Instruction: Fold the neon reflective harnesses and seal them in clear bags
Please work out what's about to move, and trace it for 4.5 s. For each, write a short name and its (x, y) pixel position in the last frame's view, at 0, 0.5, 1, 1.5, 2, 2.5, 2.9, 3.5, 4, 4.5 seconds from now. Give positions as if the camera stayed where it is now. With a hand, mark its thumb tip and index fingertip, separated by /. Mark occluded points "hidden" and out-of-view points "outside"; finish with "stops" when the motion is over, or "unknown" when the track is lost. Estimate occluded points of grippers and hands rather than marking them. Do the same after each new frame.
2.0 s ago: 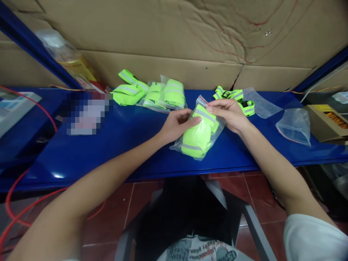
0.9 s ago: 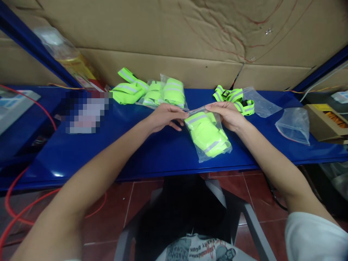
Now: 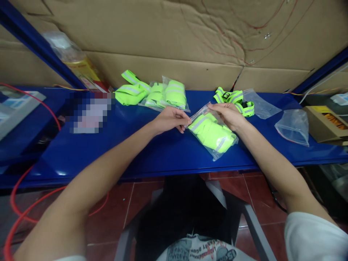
left hand: (194, 124)/(189, 124) (198, 120)/(195, 123) (199, 124)/(196, 123) (198, 123)/(195, 124) (199, 124)/(196, 125) (199, 125)/(196, 125) (200, 125)/(196, 125) (200, 124)/(197, 124) (199, 126)/(196, 125) (198, 126)/(194, 127)
right hand: (206, 105)/(207, 110) (203, 109)/(203, 112) (200, 112)/(200, 114) (200, 111)/(201, 113) (199, 112)/(200, 115) (199, 115)/(200, 117) (198, 119)/(199, 120) (197, 121)/(198, 121) (198, 120)/(199, 120) (199, 118)/(199, 118)

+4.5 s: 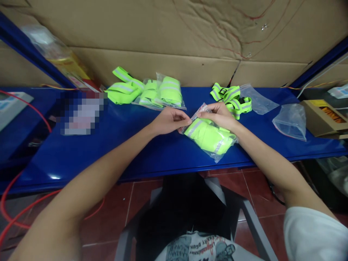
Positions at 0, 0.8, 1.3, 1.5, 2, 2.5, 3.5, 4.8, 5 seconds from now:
sealed clear bag with folded neon harness: (209, 134) (213, 136) (212, 136) (212, 136) (210, 136) (204, 135) (182, 96) (187, 87) (187, 87)
neon reflective harness with black buckle: (123, 88) (123, 88) (123, 88) (123, 88) (123, 88) (123, 88) (123, 88) (127, 82) (127, 84)
left hand: (194, 124)/(190, 125) (193, 131)/(192, 129) (191, 132)/(191, 127) (190, 134)/(189, 129) (199, 122)/(189, 128) (195, 114)/(187, 125) (171, 93)/(174, 103) (138, 93)/(137, 85) (145, 94)/(135, 84)
right hand: (195, 115)/(196, 115) (195, 120)/(196, 119) (196, 117)/(197, 117) (195, 118)/(197, 117) (193, 117)/(197, 121) (194, 111)/(195, 115) (208, 94)/(208, 82) (260, 75)/(253, 73) (255, 97)/(260, 91)

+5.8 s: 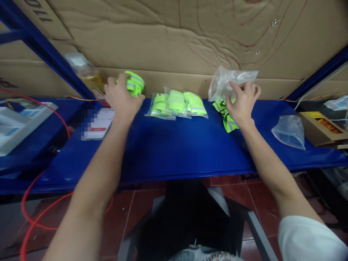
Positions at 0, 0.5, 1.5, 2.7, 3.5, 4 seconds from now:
neon reflective harness with black buckle: (133, 84) (192, 114) (213, 135) (189, 127) (189, 132) (189, 139)
empty clear zip bag: (229, 83) (230, 96) stops
left hand: (146, 97)/(131, 76) (189, 106)/(182, 103) (193, 159)/(204, 118) (188, 112)/(186, 100) (182, 103)/(180, 99) (175, 103)/(177, 98)
right hand: (229, 93)/(231, 84) (195, 115)/(191, 109) (202, 121)/(212, 117) unknown

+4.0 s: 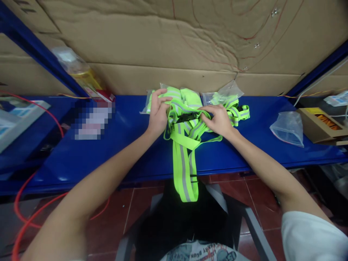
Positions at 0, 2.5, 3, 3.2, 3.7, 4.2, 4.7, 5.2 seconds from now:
neon reflective harness with black buckle: (185, 138) outside (182, 138) (183, 135) (184, 135) (185, 135) (189, 144) (190, 147)
left hand: (170, 100)/(172, 95) outside/(83, 212) (152, 87)/(142, 89) (151, 84)/(145, 93) (146, 77)/(147, 88) (151, 86)/(141, 96) (176, 106)/(160, 104) (191, 138)/(188, 128)
right hand: (202, 114)/(196, 113) outside (207, 99)/(218, 94) (209, 90)/(215, 95) (226, 83)/(216, 90) (230, 81)/(223, 93) (235, 83)/(218, 101) (199, 101)/(198, 108)

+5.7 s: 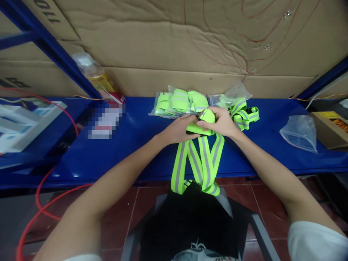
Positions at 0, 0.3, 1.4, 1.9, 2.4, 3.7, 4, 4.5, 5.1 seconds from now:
neon reflective harness with black buckle: (198, 147) (198, 148) (199, 150) (198, 149) (199, 148) (193, 151) (190, 150) (193, 143) (191, 138)
left hand: (199, 135)/(199, 126) (196, 137)/(197, 130) (193, 122)/(186, 125) (190, 127)/(183, 124) (189, 127)/(189, 113) (187, 128)/(187, 127) (185, 135)/(189, 130) (188, 129)/(191, 119) (192, 135)/(189, 129)
right hand: (197, 126)/(201, 120) (196, 126)/(203, 123) (193, 134)/(195, 115) (198, 130)/(204, 125) (197, 128)/(207, 120) (203, 131)/(199, 121) (203, 135)/(197, 125) (204, 131)/(198, 120) (198, 133)/(195, 122)

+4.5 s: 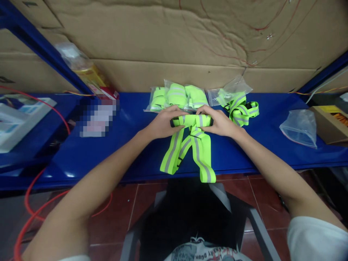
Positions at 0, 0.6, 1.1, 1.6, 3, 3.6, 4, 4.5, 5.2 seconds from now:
neon reflective harness with black buckle: (191, 140) (189, 135) (187, 134) (185, 133) (190, 134) (188, 134) (187, 131) (187, 130) (190, 131)
left hand: (185, 125)/(189, 115) (190, 132)/(186, 126) (187, 122)/(194, 112) (186, 122)/(194, 113) (187, 122)/(195, 113) (189, 126)/(198, 118) (185, 125)/(192, 117) (177, 129)/(178, 116) (182, 129)/(185, 123)
right hand: (202, 128)/(196, 116) (196, 130)/(193, 119) (196, 130)/(203, 128) (201, 154)/(191, 134) (225, 168)/(233, 171) (201, 130)/(201, 119) (192, 130)/(194, 117) (192, 133)/(192, 116) (195, 134)/(189, 122)

